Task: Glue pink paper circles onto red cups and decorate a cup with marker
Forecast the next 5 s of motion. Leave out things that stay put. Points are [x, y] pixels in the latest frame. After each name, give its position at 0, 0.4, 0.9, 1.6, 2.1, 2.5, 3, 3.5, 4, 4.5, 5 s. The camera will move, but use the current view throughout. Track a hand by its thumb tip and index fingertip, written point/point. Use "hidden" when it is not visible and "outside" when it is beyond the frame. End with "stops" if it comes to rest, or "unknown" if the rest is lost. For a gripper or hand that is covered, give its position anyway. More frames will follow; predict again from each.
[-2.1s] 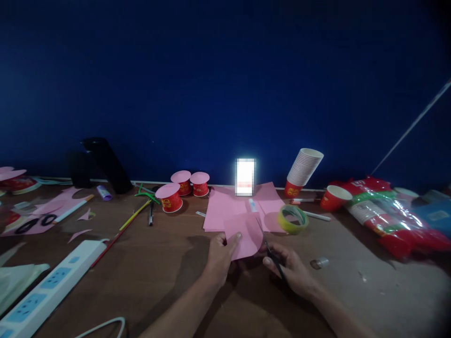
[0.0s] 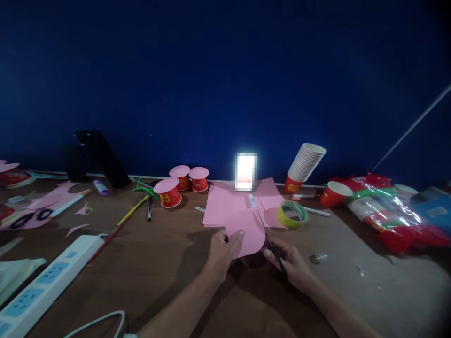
pink paper piece cut into a circle: [245, 232] [245, 231] [245, 231] [247, 223] [243, 227] [243, 227] [244, 227] [243, 227] [242, 226] [241, 223] [245, 226]
left hand: [245, 230]/[243, 232] [243, 230]/[242, 233] [243, 230]/[242, 233] [254, 239]/[252, 234] [251, 234]/[249, 238] [252, 236]/[250, 238] [253, 236]/[250, 237] [251, 235]/[249, 236] [251, 235]/[248, 238] [247, 232]/[245, 237] [250, 235]/[249, 243]

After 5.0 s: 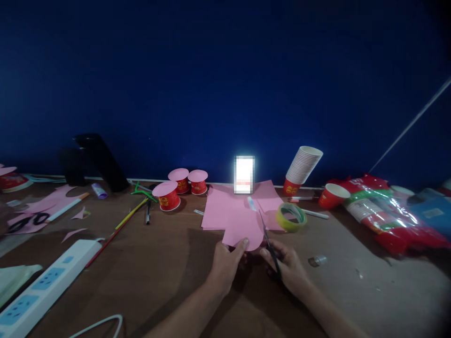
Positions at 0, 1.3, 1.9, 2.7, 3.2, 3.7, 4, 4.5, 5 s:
pink paper piece cut into a circle: [244, 229] [236, 223] [230, 216] [248, 228] [222, 213] [226, 216] [232, 220] [232, 223] [234, 224]
black-handled scissors: [268, 243] [271, 243] [281, 237] [280, 239] [262, 243] [289, 234] [265, 244] [272, 247] [268, 243]
small pink paper scrap: hidden [259, 239] [259, 239] [254, 241] [251, 242] [279, 256] [295, 254] stops
left hand: [249, 238]/[248, 246] [239, 231]/[237, 238] [236, 231]/[234, 237] [251, 242]/[250, 247] [228, 225]/[226, 228] [232, 228]/[228, 233] [241, 233]/[236, 236] stops
right hand: [259, 252]/[255, 246] [263, 249]/[260, 248] [273, 240]/[269, 238] [270, 239]/[267, 237] [263, 256]/[257, 230] [278, 237]/[278, 226] [257, 252]/[254, 235] [259, 259]/[263, 233] [261, 252]/[262, 236]

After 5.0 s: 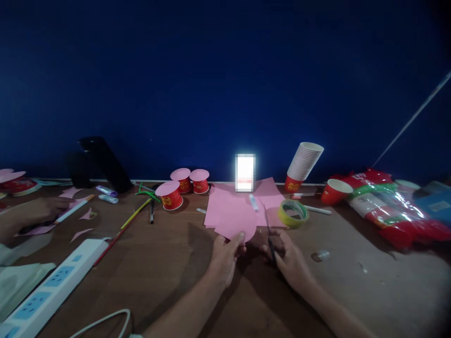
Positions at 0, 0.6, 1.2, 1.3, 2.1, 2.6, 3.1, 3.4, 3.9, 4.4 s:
pink paper piece cut into a circle: [236, 222] [237, 221] [238, 220] [239, 219] [240, 214] [241, 213] [244, 214] stops
black-handled scissors: [270, 239] [266, 238] [268, 236] [267, 234] stops
left hand: [246, 232]/[240, 232] [246, 232]/[240, 231] [247, 231]/[246, 235] [247, 229]/[246, 233] [251, 222]/[247, 227] [251, 221]/[246, 227] [252, 223]/[249, 225] stops
right hand: [264, 248]/[264, 233] [262, 245]/[262, 233] [265, 240]/[264, 230] [265, 240]/[264, 230] [262, 235]/[260, 226] [260, 239]/[257, 231] stops

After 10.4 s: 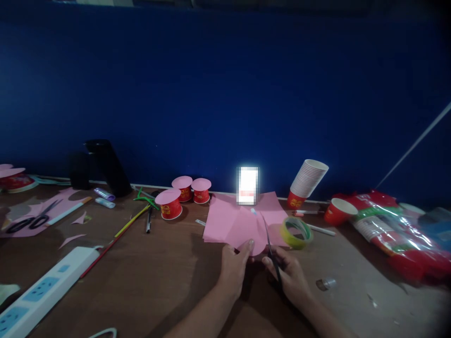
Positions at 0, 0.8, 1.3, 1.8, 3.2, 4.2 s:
left hand: [254, 240]/[253, 241] [253, 238]/[253, 241] [251, 236]/[248, 245] [249, 237]/[248, 242] [246, 234]/[246, 240] [252, 237]/[250, 238]

